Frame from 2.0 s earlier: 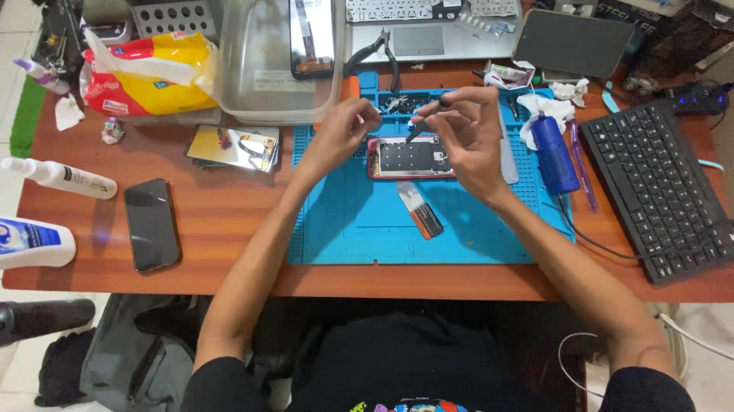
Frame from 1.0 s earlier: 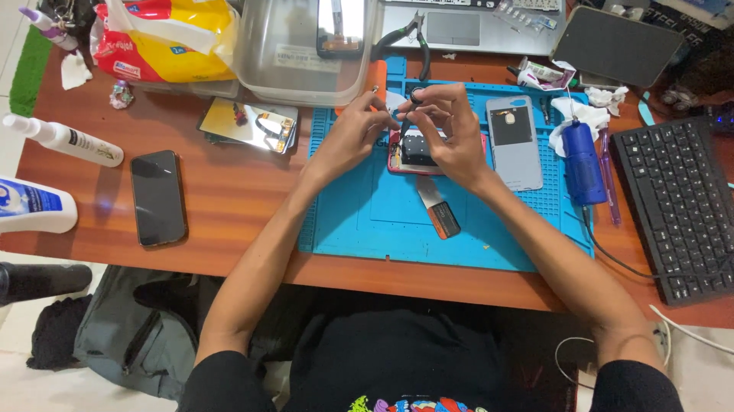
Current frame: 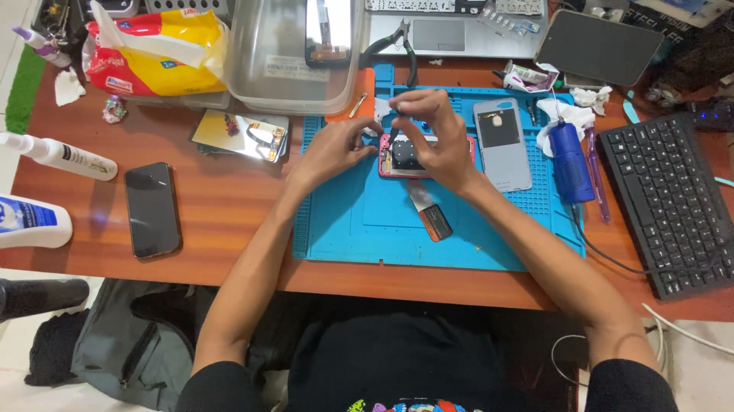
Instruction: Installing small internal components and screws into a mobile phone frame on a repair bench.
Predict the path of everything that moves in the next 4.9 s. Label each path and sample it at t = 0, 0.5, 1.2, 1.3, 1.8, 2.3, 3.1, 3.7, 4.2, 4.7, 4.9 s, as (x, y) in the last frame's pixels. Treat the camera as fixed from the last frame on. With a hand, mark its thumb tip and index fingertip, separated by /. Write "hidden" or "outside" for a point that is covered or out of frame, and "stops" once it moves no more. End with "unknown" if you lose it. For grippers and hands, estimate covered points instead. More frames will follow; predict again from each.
precision screwdriver: (396, 125) (395, 127) (397, 123) (397, 127) (390, 132) (487, 105) (479, 119) (476, 122) stops
left hand: (373, 149)/(380, 133) (373, 150)/(382, 134) (372, 149)/(382, 133) (372, 149)/(382, 134) (373, 148)/(382, 132) (373, 141)/(383, 133) (385, 139)/(392, 132) (412, 157)/(418, 140) (420, 156)/(422, 148) (412, 146)/(416, 138) (416, 151)/(420, 144)
right hand: (395, 121)/(402, 108) (394, 124)/(404, 110) (397, 118)/(404, 103) (400, 118)/(411, 104) (391, 126)/(393, 113) (494, 93)/(502, 88) (482, 109)/(490, 103) (487, 112)/(489, 106) stops

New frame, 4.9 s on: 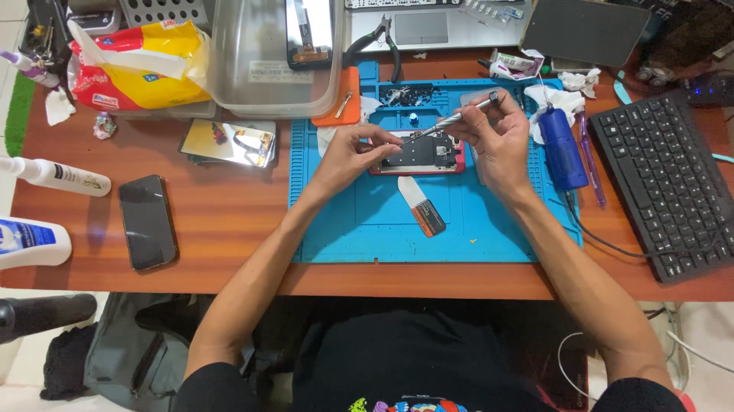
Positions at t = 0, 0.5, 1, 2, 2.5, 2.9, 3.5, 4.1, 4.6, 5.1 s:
precision screwdriver: (454, 118) (454, 121) (447, 128) (442, 134) (441, 129) (406, 141) (383, 149) (386, 146) (414, 125) (416, 126)
left hand: (401, 149)/(405, 142) (400, 151)/(404, 145) (400, 151)/(405, 148) (398, 151)/(404, 144) (384, 135)/(389, 132) (374, 124)/(376, 125) (373, 123)/(375, 126) (372, 126)/(375, 126) (382, 143)/(385, 136) (389, 147)/(392, 142)
right hand: (467, 106)/(470, 103) (456, 117)/(464, 113) (444, 129)/(456, 124) (441, 132)/(453, 128) (445, 128)/(457, 123) (408, 143)/(425, 116) (383, 151)/(382, 136) (384, 149)/(387, 130) (429, 115)/(449, 91) (430, 116)/(450, 94)

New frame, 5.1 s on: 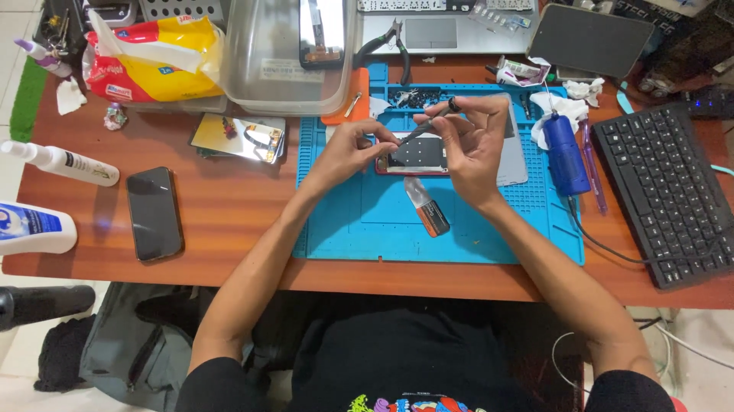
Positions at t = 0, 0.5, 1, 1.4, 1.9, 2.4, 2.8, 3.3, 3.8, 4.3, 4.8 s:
precision screwdriver: (427, 125) (437, 122) (436, 122) (436, 122) (433, 120) (431, 126) (419, 134) (397, 147) stops
left hand: (398, 146)/(401, 141) (393, 140)/(395, 142) (393, 142)/(395, 144) (396, 143)/(396, 145) (397, 142)/(398, 144) (399, 145)/(401, 143) (383, 123)/(385, 121) (377, 118)/(379, 119) stops
right hand: (441, 116)/(462, 95) (453, 120)/(480, 105) (453, 119)/(479, 104) (453, 118)/(479, 104) (442, 118)/(469, 100) (442, 119)/(468, 104) (430, 129)/(450, 113) (401, 148)/(407, 130) (399, 151)/(401, 136) stops

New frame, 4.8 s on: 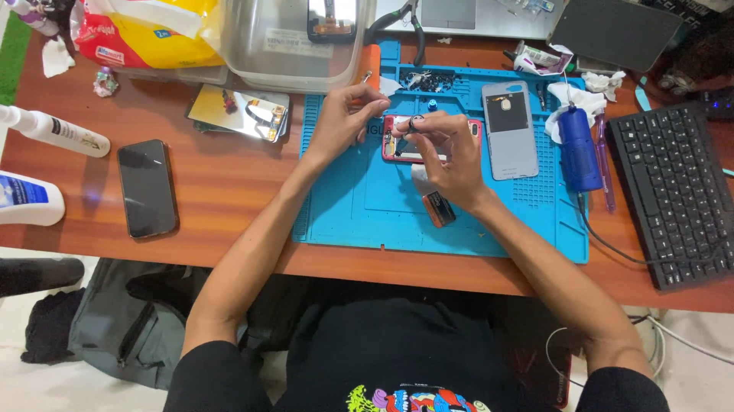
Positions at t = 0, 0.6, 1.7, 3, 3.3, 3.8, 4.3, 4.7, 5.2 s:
precision screwdriver: (407, 134) (407, 135) (406, 136) (457, 99) (447, 104) (477, 92) (495, 126) (491, 131) (498, 129)
left hand: (388, 102)/(390, 100) (388, 102)/(390, 100) (388, 102)/(390, 101) (409, 129)/(404, 129) (405, 126)/(409, 126) (400, 113)/(404, 116) (406, 129)/(408, 138) (392, 111)/(399, 117) (413, 122)/(414, 130)
right hand: (412, 138)/(417, 121) (412, 137)/(417, 121) (411, 138)/(415, 122) (474, 83)/(501, 79) (460, 100)/(488, 83) (492, 74)/(523, 62) (516, 105)/(545, 94) (508, 116)/(534, 100) (515, 111)/(544, 97)

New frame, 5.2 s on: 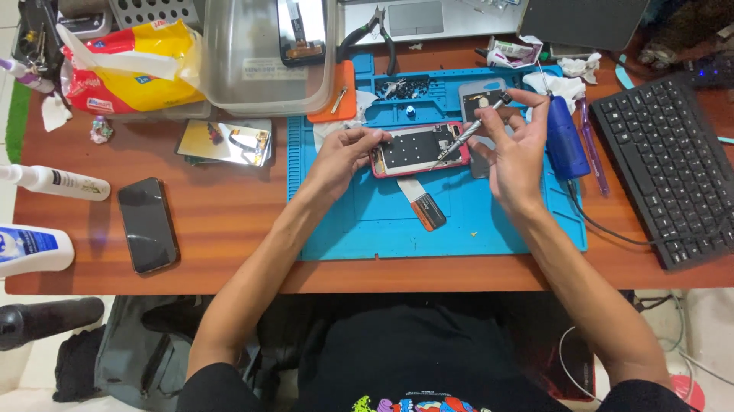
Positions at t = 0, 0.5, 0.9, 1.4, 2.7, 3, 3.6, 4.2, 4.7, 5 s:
precision screwdriver: (473, 128) (533, 94) (490, 99) (433, 128) (434, 127) (434, 127) (433, 127) (434, 127) (436, 125) (440, 123)
pink phone frame: (420, 149) (451, 132) (461, 133) stops
left hand: (386, 132)/(390, 139) (411, 117)/(421, 121) (425, 119)/(426, 129) (412, 131)/(411, 125) stops
right hand: (486, 108)/(512, 91) (560, 70)/(589, 64) (507, 77)/(538, 66) (436, 125)/(446, 114) (438, 126)/(445, 114) (439, 125)/(446, 113) (439, 127)/(446, 115) (438, 127)/(447, 113) (438, 122)/(449, 110) (443, 118)/(455, 105)

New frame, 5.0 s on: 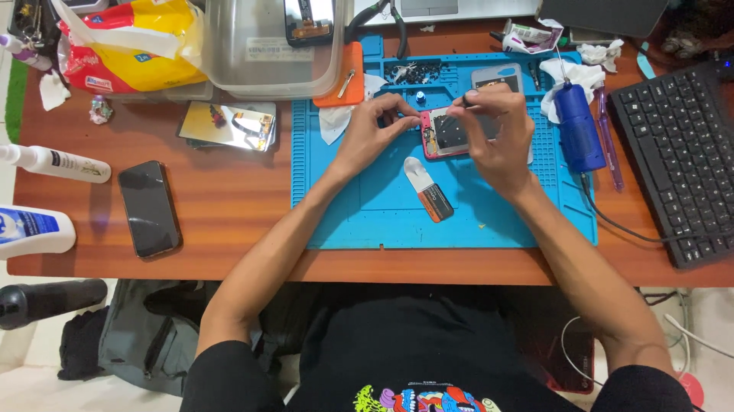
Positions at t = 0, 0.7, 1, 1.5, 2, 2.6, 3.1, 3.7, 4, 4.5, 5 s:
precision screwdriver: (454, 111) (472, 101) (471, 104) (471, 106) (481, 94) (464, 123) (463, 122) (465, 117) (469, 134) (418, 167) (418, 167)
blue electric rotary tool: (579, 128) (579, 128) (579, 128) (579, 128) (579, 128) (579, 128) (579, 128) (579, 128) (579, 128) (577, 122) (616, 92)
left hand: (420, 120)/(420, 116) (405, 120)/(401, 117) (411, 124)/(410, 110) (429, 134)/(428, 129) (427, 125)/(427, 121) (430, 126)/(429, 125) (429, 128)/(428, 126) (419, 122)/(421, 119) (416, 116)/(419, 115) (416, 116)/(414, 116) (407, 103)/(404, 104)
right hand: (457, 106)/(471, 93) (485, 86)/(513, 78) (487, 88)/(513, 80) (485, 89)/(513, 79) (487, 80)/(490, 59) (442, 126)/(441, 126) (438, 122)/(450, 118) (458, 111)/(461, 88) (480, 98)/(498, 68) (551, 122)/(595, 93) (586, 85)/(616, 64)

